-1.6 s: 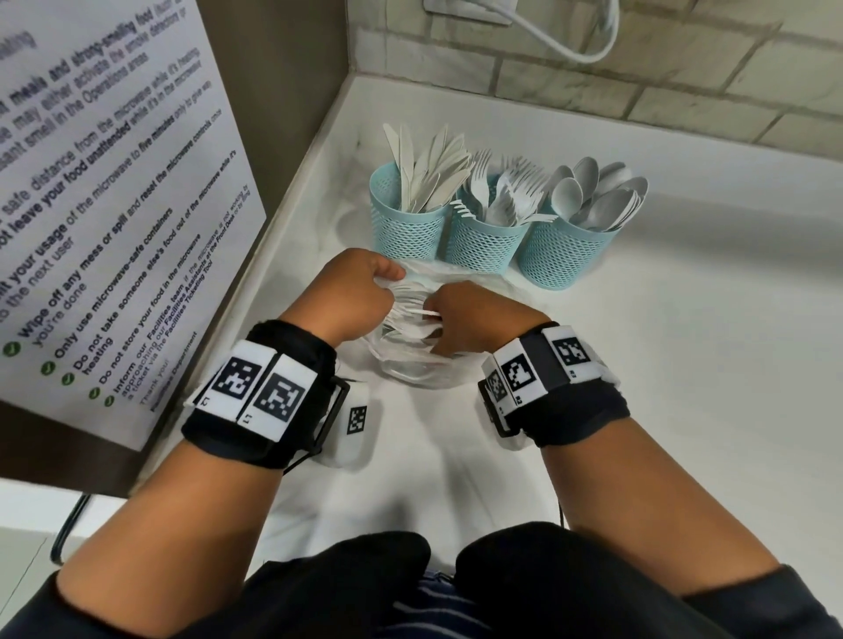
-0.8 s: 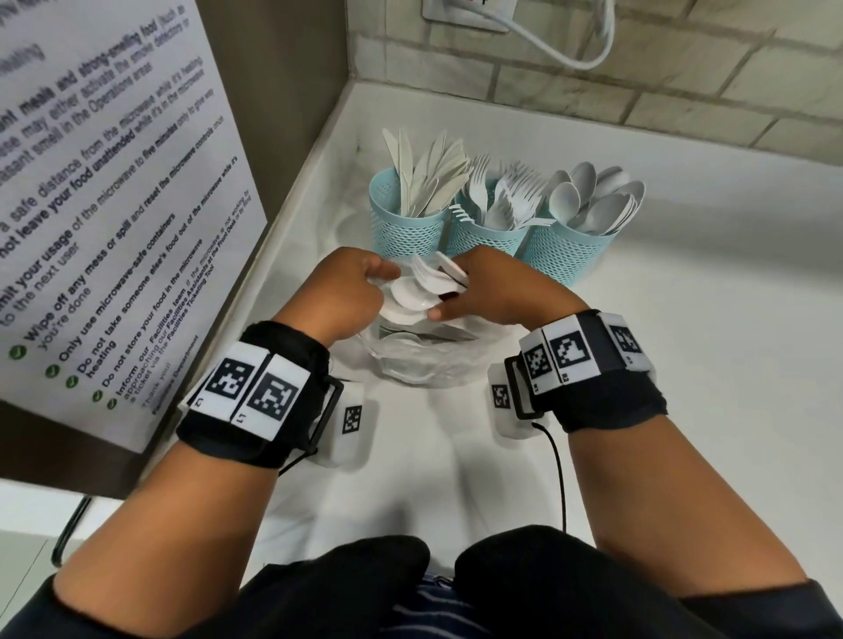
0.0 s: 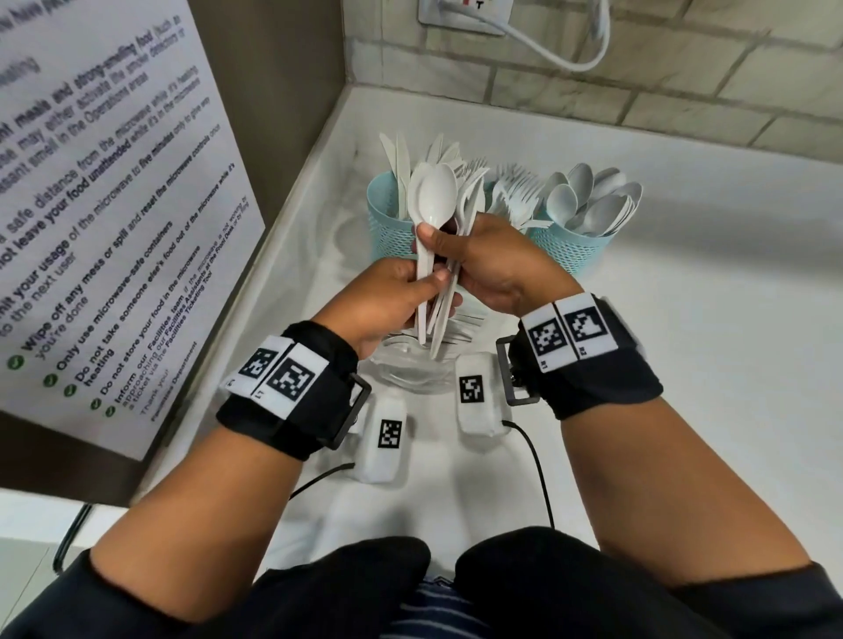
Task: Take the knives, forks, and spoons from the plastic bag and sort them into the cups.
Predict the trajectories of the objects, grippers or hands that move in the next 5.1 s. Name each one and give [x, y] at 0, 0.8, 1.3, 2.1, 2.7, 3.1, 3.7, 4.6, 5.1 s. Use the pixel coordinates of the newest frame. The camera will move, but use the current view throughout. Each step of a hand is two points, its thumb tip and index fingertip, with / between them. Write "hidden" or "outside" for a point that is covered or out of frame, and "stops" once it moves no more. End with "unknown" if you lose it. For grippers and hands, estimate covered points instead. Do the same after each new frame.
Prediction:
white plastic knife: [449, 279] [430, 270] [432, 281] [437, 280] [481, 133] hidden hidden hidden hidden
white plastic fork: hidden [426, 263] [419, 258] [417, 264] [382, 247] [383, 246] [401, 241] [575, 140] [515, 202]
pair of white plastic spoons: [427, 244] [408, 251] [402, 259] [397, 263] [364, 250] [363, 248] [381, 242] [412, 246] [413, 257]
left hand: [448, 269]/[462, 282] [429, 259]/[445, 275] [415, 262]/[438, 272] [411, 268]/[433, 275] [379, 253]/[402, 259] [380, 250]/[401, 256] [397, 248]/[418, 254] [417, 256]/[440, 266] [407, 251]/[439, 266]
right hand: [414, 230]/[410, 236] [429, 229]/[425, 236] [432, 238]/[439, 204] [445, 232]/[454, 198] [526, 85]/[532, 53] [433, 160]/[420, 159] [428, 157]/[441, 135] [632, 95]/[616, 89] [517, 194]/[512, 197]

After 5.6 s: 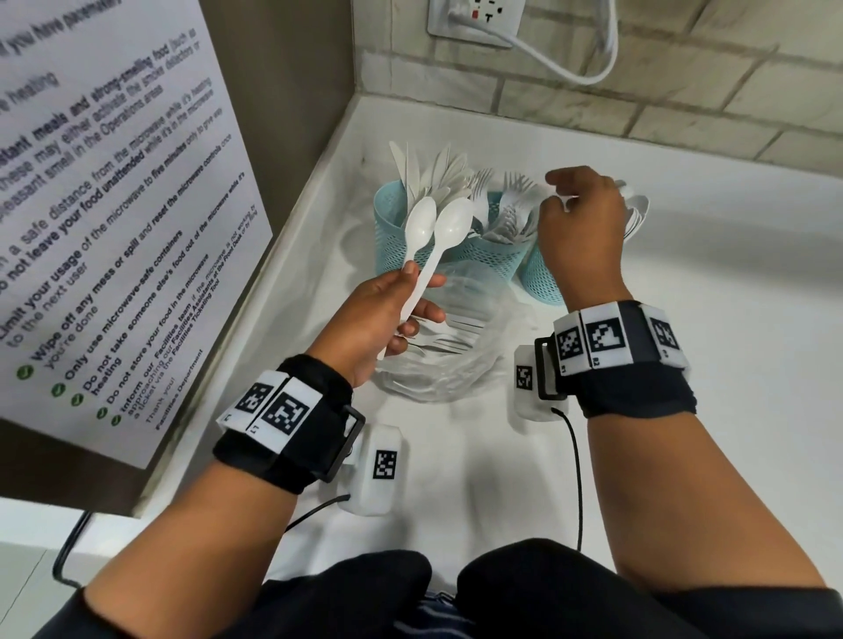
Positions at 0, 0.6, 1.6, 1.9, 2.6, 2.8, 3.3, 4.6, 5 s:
clear plastic bag: [448, 340] [448, 340] [458, 336] [452, 334] [430, 354] [429, 356] [430, 365] stops
pair of white plastic spoons: [420, 269] [433, 279] [667, 192] [596, 215] hidden hidden hidden hidden hidden
left hand: [413, 259]/[447, 276] [429, 249]/[468, 279] [425, 305]/[421, 307] [402, 301]/[411, 300] [389, 296]/[406, 279] [392, 294]/[410, 279] [385, 298]/[410, 285] [371, 311]/[397, 292] [368, 306]/[397, 290]
right hand: [556, 197]/[547, 172] [458, 233]/[453, 225] [735, 124]/[713, 147] [616, 197]/[613, 196] [436, 345]/[440, 323] [426, 347]/[444, 327] [449, 332]/[462, 343] [421, 346]/[432, 331] [437, 349]/[457, 349]

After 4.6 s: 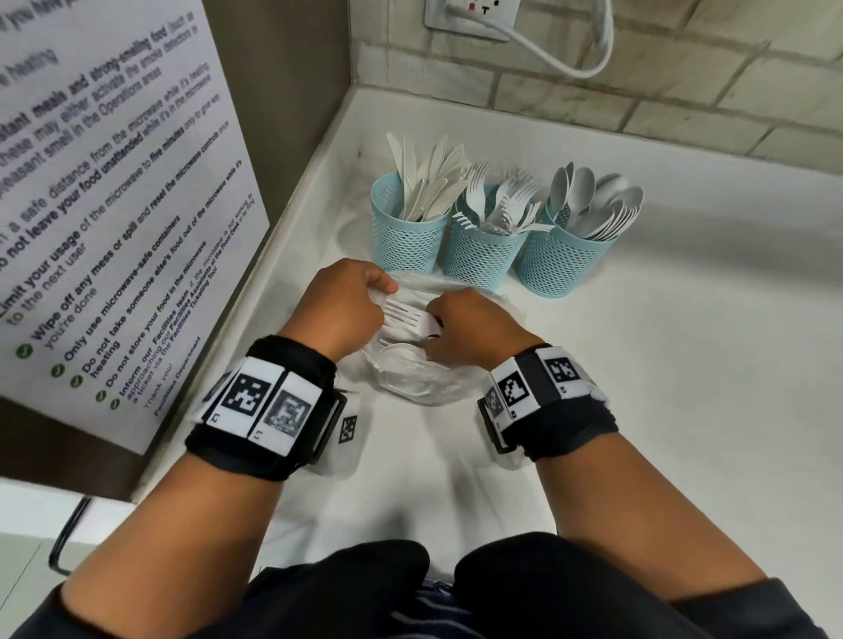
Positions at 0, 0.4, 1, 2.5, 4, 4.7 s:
clear plastic bag: [425, 358] [425, 354] [431, 358] [447, 346] stops
bunch of white plastic forks: [411, 320] [414, 328] [465, 277] [448, 284] [441, 274] [526, 215]
stacked white plastic spoons: hidden hidden [437, 280] [412, 294] [395, 287] [415, 280]
left hand: [368, 301]/[394, 283] [366, 297]/[394, 281] [410, 290]/[415, 261] [445, 293]/[438, 273] [414, 279]/[423, 266] [438, 256]/[448, 268]
right hand: [418, 337]/[429, 322] [434, 341]/[454, 340] [438, 295]/[429, 282] [449, 253]/[447, 256] [452, 234]/[466, 228] [578, 161]/[580, 160]

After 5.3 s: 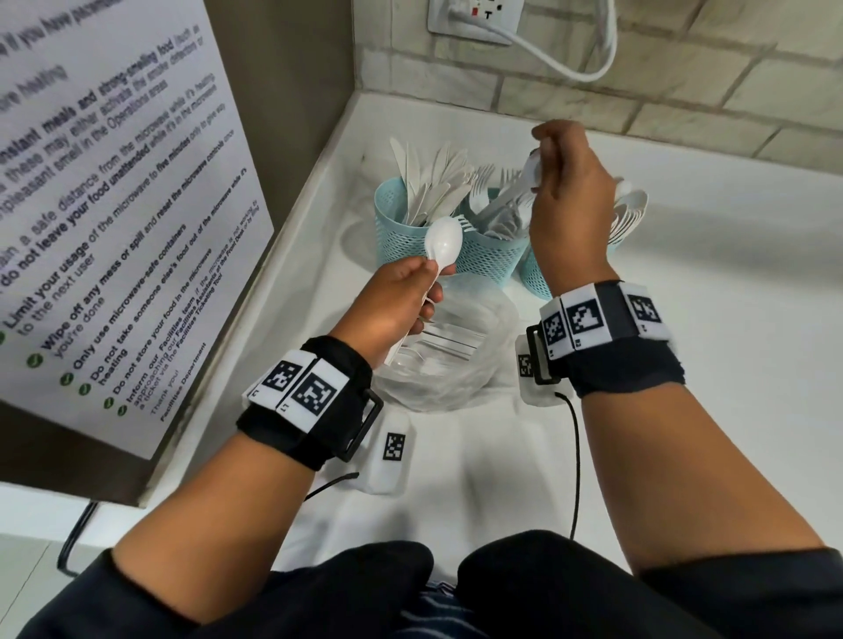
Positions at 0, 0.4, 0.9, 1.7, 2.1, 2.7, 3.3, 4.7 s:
clear plastic bag: [448, 348] [448, 348] [448, 348] [448, 348] [448, 348] [448, 348] [457, 347] [426, 353]
bunch of white plastic forks: [511, 195] [503, 203] [495, 201] hidden hidden hidden hidden hidden
stacked white plastic spoons: [429, 279] [434, 275] [434, 273] [432, 282] [444, 281] [467, 273] [658, 173] hidden
left hand: [432, 261]/[460, 269] [440, 257]/[466, 264] [441, 257]/[466, 263] [451, 261]/[460, 267] [452, 259]/[465, 276] [462, 264]/[480, 273] [426, 292]/[433, 301] [383, 314]/[412, 282]
right hand: [552, 140]/[536, 138] [525, 142]/[510, 146] [508, 140]/[496, 149] [441, 194]/[463, 181] [466, 235]/[456, 217] [480, 209]/[479, 205] [759, 103]/[726, 114] [427, 367]/[433, 327]

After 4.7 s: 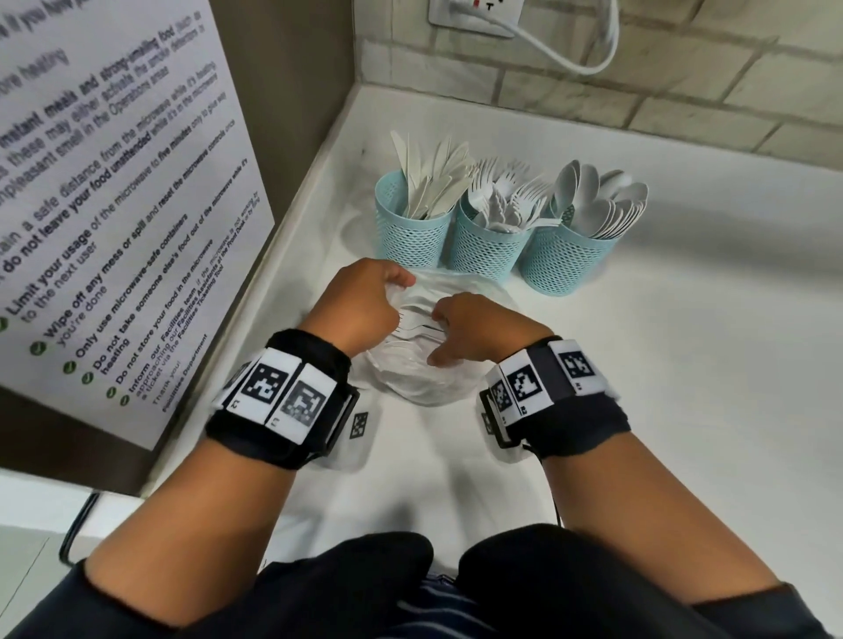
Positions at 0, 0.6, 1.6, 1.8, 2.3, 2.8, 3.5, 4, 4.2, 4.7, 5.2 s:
clear plastic bag: [428, 345] [426, 351] [453, 345] stops
pair of white plastic spoons: hidden hidden [461, 279] [459, 287] [456, 288] [619, 165] [614, 190] hidden hidden hidden hidden
white plastic fork: hidden hidden [444, 291] [440, 300] [435, 295] [448, 273] [442, 275] [443, 278] [442, 278] [452, 283] [462, 230]
left hand: [384, 307]/[413, 275] [387, 305]/[415, 278] [438, 265]/[444, 264] [436, 253]/[443, 264] [434, 252]/[441, 252] [441, 222]/[465, 240] [430, 220]/[455, 248] [429, 228]/[455, 249] [432, 227]/[459, 243] [461, 238]/[467, 234] [469, 267]/[467, 244]
right hand: [427, 360]/[433, 321] [432, 338]/[429, 334] [443, 297]/[434, 275] [440, 297]/[435, 287] [440, 283]/[438, 297] [613, 155]/[623, 142] [610, 163]/[634, 169] [577, 183]/[577, 168] [574, 168]/[579, 150] [450, 207]/[447, 180] [478, 166]/[475, 161]

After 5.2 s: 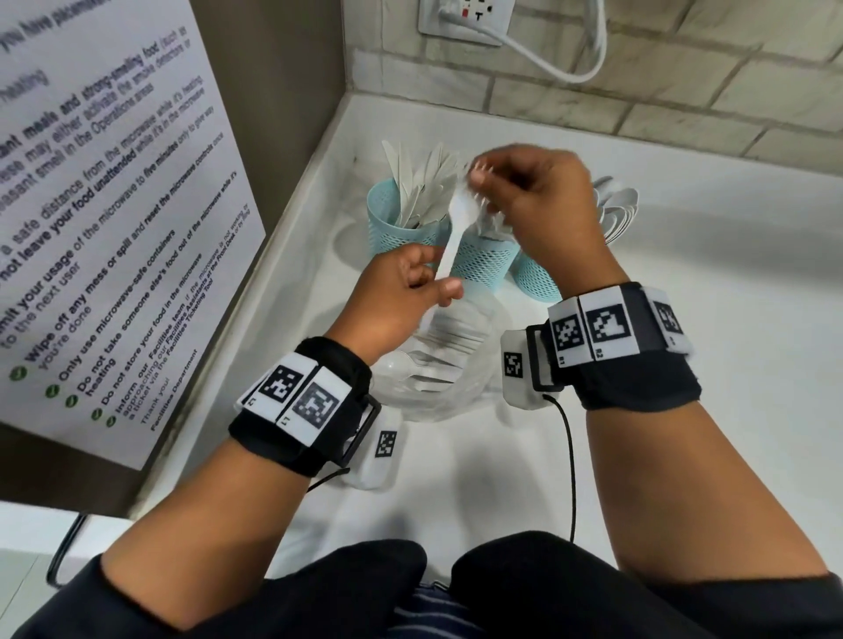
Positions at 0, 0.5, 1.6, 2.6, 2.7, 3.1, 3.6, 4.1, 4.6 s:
clear plastic bag: [439, 358] [439, 358] [423, 360] [423, 364] [424, 368] [422, 370] [423, 366] [422, 375] [422, 375]
white plastic fork: [454, 240] [572, 128] hidden hidden hidden hidden hidden hidden hidden
bunch of mixed white plastic cutlery: hidden hidden hidden hidden [410, 332] [407, 348] [420, 330] [458, 258] [444, 261]
left hand: [462, 277]/[459, 253] [438, 289]/[434, 290] [372, 303]/[404, 280] [372, 329]/[413, 301] [372, 329]/[409, 300] [371, 328]/[408, 301] [361, 322]/[399, 289] [437, 292]/[434, 273] [451, 292]/[464, 299]
right hand: [469, 175]/[466, 170] [649, 67]/[632, 61] [433, 340]/[431, 327] [429, 338]/[431, 327] [424, 355]/[428, 344] [421, 369]/[444, 356] [438, 354]/[435, 345] [438, 263]/[429, 246] [422, 259]/[407, 249]

